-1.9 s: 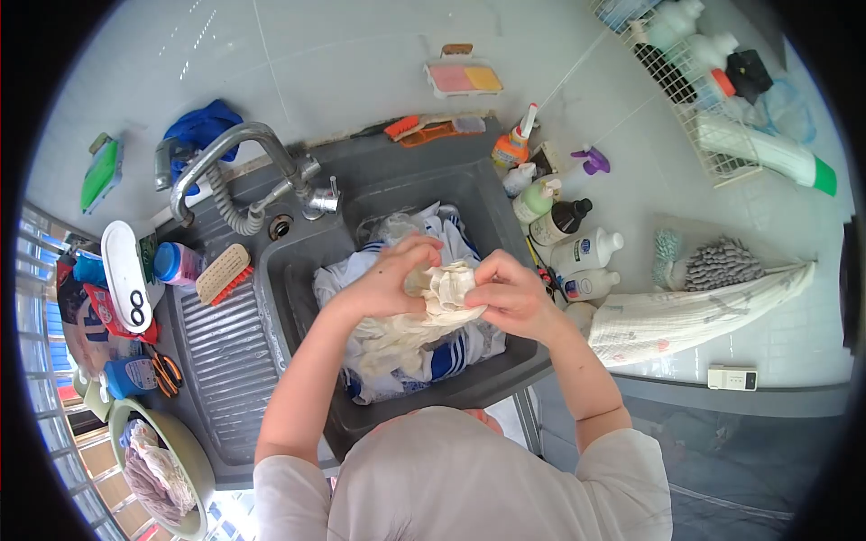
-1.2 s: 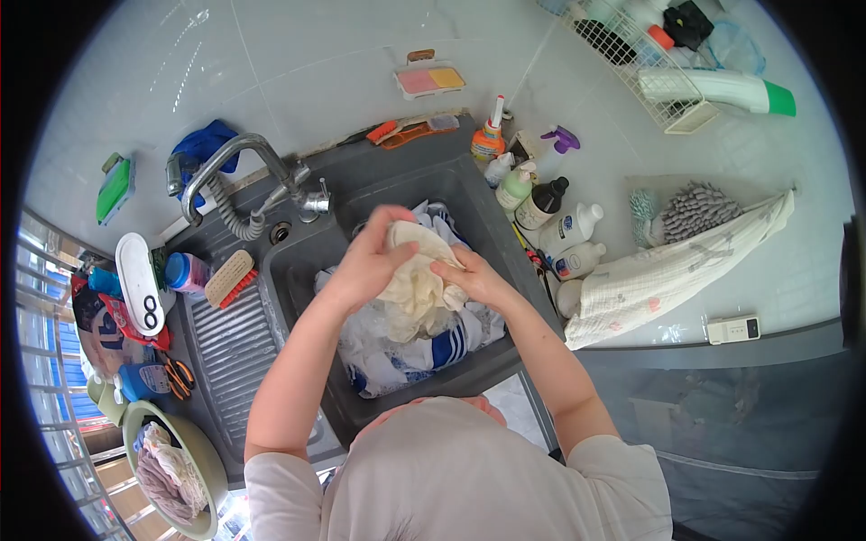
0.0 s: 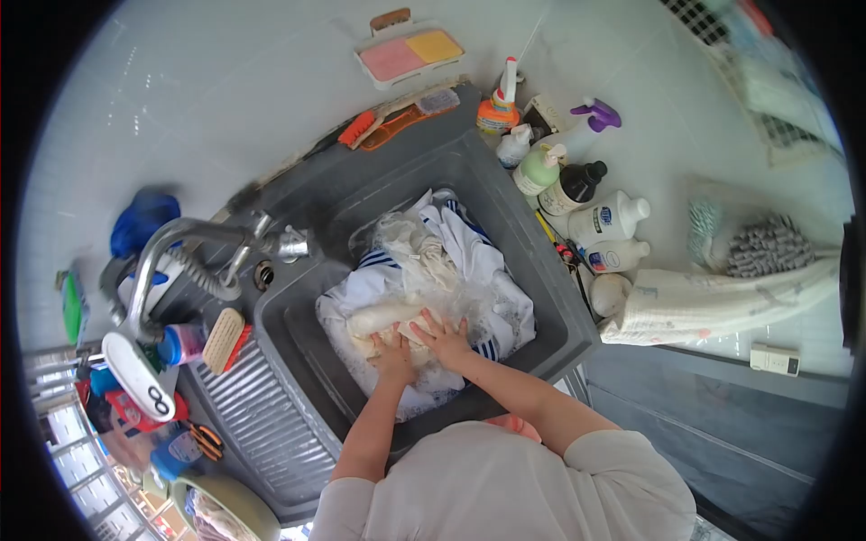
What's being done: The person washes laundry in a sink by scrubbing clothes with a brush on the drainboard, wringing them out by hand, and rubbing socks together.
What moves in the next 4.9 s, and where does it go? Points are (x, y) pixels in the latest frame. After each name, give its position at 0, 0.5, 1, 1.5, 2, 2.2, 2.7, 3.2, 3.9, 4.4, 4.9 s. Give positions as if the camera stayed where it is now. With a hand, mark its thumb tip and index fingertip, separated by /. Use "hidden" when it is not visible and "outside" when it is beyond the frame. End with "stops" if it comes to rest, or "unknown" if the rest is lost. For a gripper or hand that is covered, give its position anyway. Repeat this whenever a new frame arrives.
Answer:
cream garment: (395, 325) (399, 323) (416, 355) (463, 459) (424, 372) (456, 397) (417, 356) (408, 314) (412, 329) (382, 360) (313, 356)
left hand: (413, 376)/(401, 334) (418, 351)/(403, 339) (353, 374)/(387, 349) (261, 478)/(278, 405) (323, 362)/(327, 350) (264, 350)/(265, 319) (342, 375)/(364, 326) (397, 355)/(398, 343) (381, 352)/(381, 333) (364, 361)/(348, 342) (237, 440)/(219, 388)
right hand: (439, 346)/(411, 326) (441, 323)/(442, 318) (427, 329)/(427, 303) (517, 368)/(584, 344) (450, 383)/(448, 367) (523, 492)/(552, 450) (448, 344)/(465, 323) (428, 326)/(430, 310) (443, 318)/(448, 310) (422, 406)/(438, 316) (422, 306)/(412, 289)

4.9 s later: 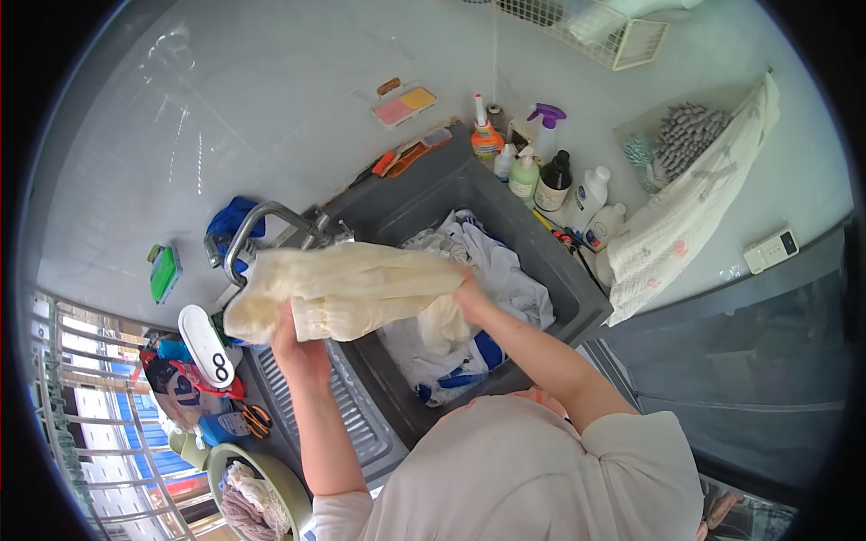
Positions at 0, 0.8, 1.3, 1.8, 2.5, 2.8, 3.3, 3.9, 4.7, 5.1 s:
cream garment: (352, 288) (423, 282) (411, 267) (381, 263) (376, 279) (372, 264) (380, 258) (387, 281) (416, 312) (414, 313)
left hand: (288, 307)/(285, 283) (382, 272)/(417, 258) (388, 257)/(411, 249) (377, 263)/(385, 256) (359, 273)/(380, 263) (401, 263)/(391, 252) (392, 272)/(399, 253) (374, 272)/(400, 265) (449, 324)/(436, 309) (435, 311)/(433, 312)
right hand: (437, 272)/(430, 263) (466, 259)/(446, 251) (441, 282)/(454, 250) (421, 315)/(405, 295) (418, 304)/(420, 258) (414, 277)/(424, 238) (409, 324)/(401, 311) (419, 293)/(421, 281) (424, 293)/(413, 294) (435, 297)/(417, 263)

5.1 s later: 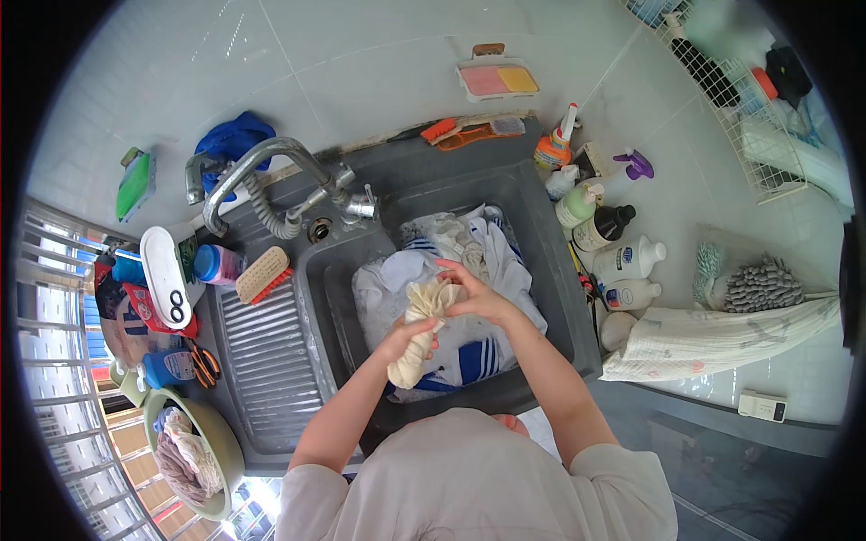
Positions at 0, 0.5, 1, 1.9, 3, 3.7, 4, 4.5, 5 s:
cream garment: (421, 329) (413, 317) (435, 341) (194, 437) (160, 415) stops
white sock: hidden hidden hidden hidden (444, 343) (451, 295) (419, 322) (417, 327) (425, 318)
left hand: (440, 326)/(434, 319) (375, 288)/(430, 285) (453, 318)/(423, 289) (219, 469)/(185, 432) (295, 365)/(278, 340) (419, 296)/(417, 292) (404, 316)/(403, 315) (409, 321)/(399, 328) (418, 326)/(416, 306)
right hand: (444, 309)/(436, 262) (455, 257)/(437, 252) (414, 292)/(418, 288) (468, 348)/(481, 322) (443, 357)/(443, 347) (481, 300)/(475, 287) (444, 350)/(436, 337) (425, 328)/(424, 322) (456, 323)/(451, 320)

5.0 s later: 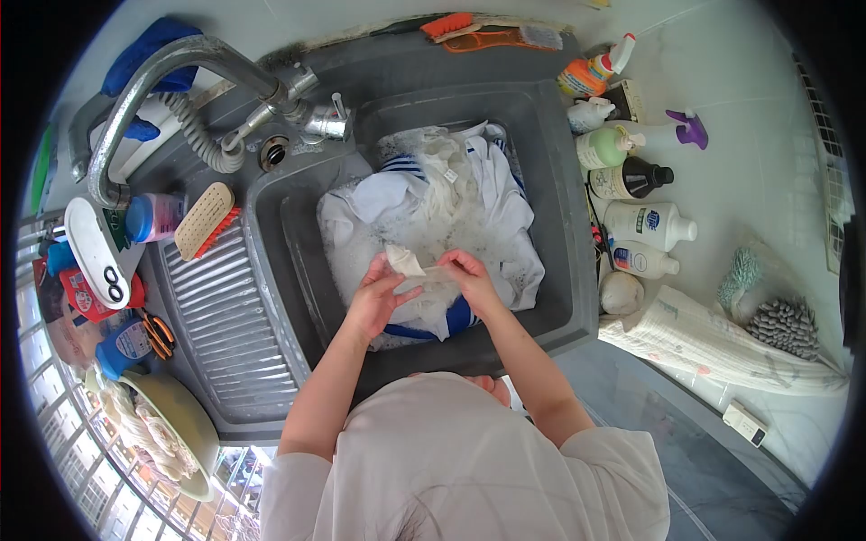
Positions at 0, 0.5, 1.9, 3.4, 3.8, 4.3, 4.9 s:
white sock: (407, 262) (414, 274) (419, 269) (414, 303) (414, 294) (402, 257) (395, 256)
left hand: (400, 276)/(397, 249) (412, 283)/(410, 271) (412, 269)/(417, 271) (391, 264)/(410, 267) (377, 268)/(395, 269) (381, 240)/(386, 242) (376, 247)/(377, 254)
right hand: (444, 267)/(438, 264) (429, 273)/(425, 264) (425, 273)/(425, 268) (441, 297)/(439, 280) (445, 300)/(442, 291) (415, 249)/(417, 242) (414, 252)/(417, 243)

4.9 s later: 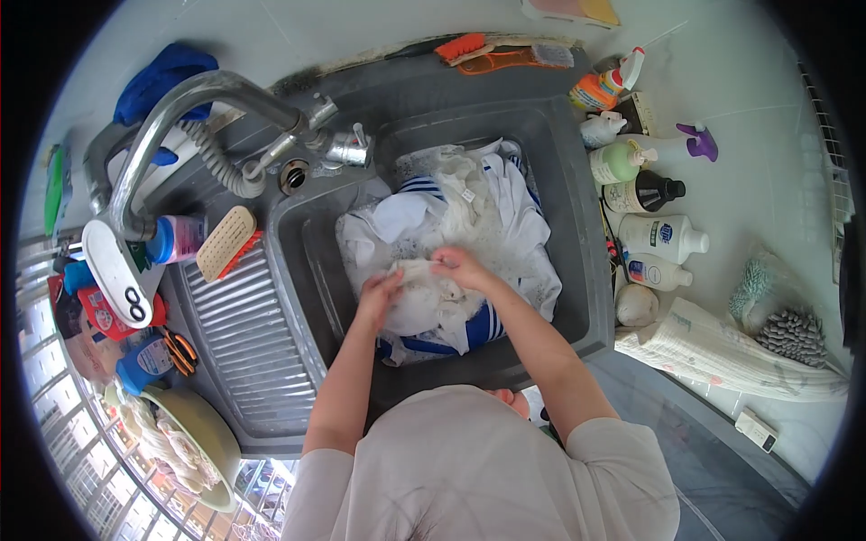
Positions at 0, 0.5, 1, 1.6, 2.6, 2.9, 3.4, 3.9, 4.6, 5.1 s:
white sock: (415, 275) (415, 303) (287, 385) (257, 356) (244, 370) (247, 376) (246, 371) stops
wooden scrub brush with red bristles: (227, 243) (227, 243) (227, 243) (227, 243) (211, 367) (221, 372) (213, 349) (208, 305) (204, 339) (234, 398)
left hand: (397, 267)/(398, 273) (372, 291)/(404, 275) (267, 400)/(272, 392) (250, 398)/(242, 395) (279, 400)/(247, 373) (298, 416)/(252, 376) (297, 420)/(249, 374) (300, 424)/(251, 376) (297, 423)/(250, 376) (299, 416)/(247, 377)
right hand: (434, 270)/(436, 261) (424, 298)/(407, 280) (313, 368)/(290, 326) (271, 320)/(266, 306) (223, 378)/(203, 356) (232, 370)/(208, 363) (234, 356)/(210, 336) (227, 307)/(205, 289) (231, 331)/(204, 314) (263, 385)/(232, 377)

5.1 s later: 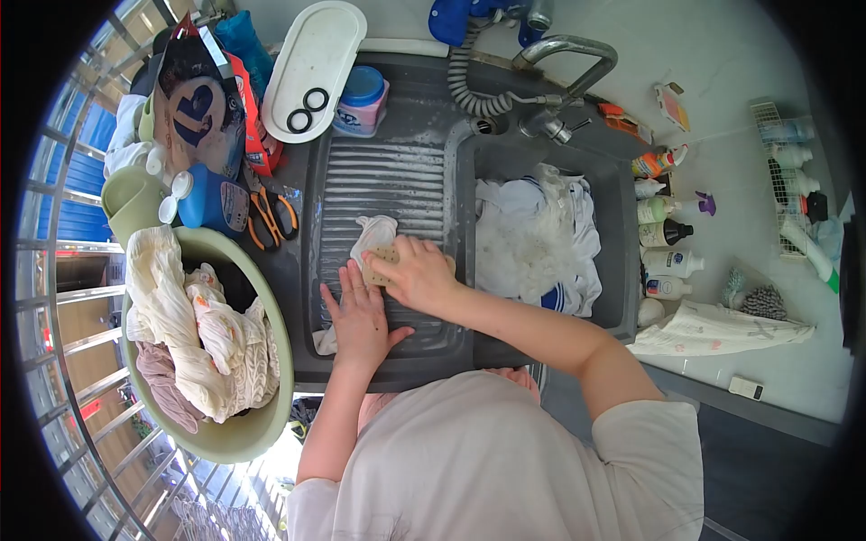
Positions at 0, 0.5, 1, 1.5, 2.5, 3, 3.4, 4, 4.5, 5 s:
white sock: (365, 257) (368, 260) (368, 270) (403, 257) (392, 251) (397, 247) (382, 260) (400, 237) (385, 238) (383, 241)
wooden scrub brush with red bristles: (395, 264) (414, 174) (436, 175) (436, 175) (418, 184) (423, 171) (401, 217) (497, 247) (427, 239) (416, 176)
left hand: (408, 332)/(365, 270) (410, 332)/(366, 267) (364, 322)/(354, 314) (363, 310)/(359, 307) (409, 293)/(404, 257) (423, 302)/(404, 260) (423, 301)/(406, 257) (415, 294)/(401, 254) (413, 290)/(394, 253) (416, 293)/(392, 254)
right hand: (388, 282)/(365, 256) (392, 192)/(385, 156) (381, 231)/(390, 215) (439, 219)/(433, 202) (407, 214)/(402, 172) (413, 190)/(405, 157) (405, 218)/(387, 195) (486, 256)/(502, 230) (417, 265)/(414, 223) (410, 206)/(398, 176)

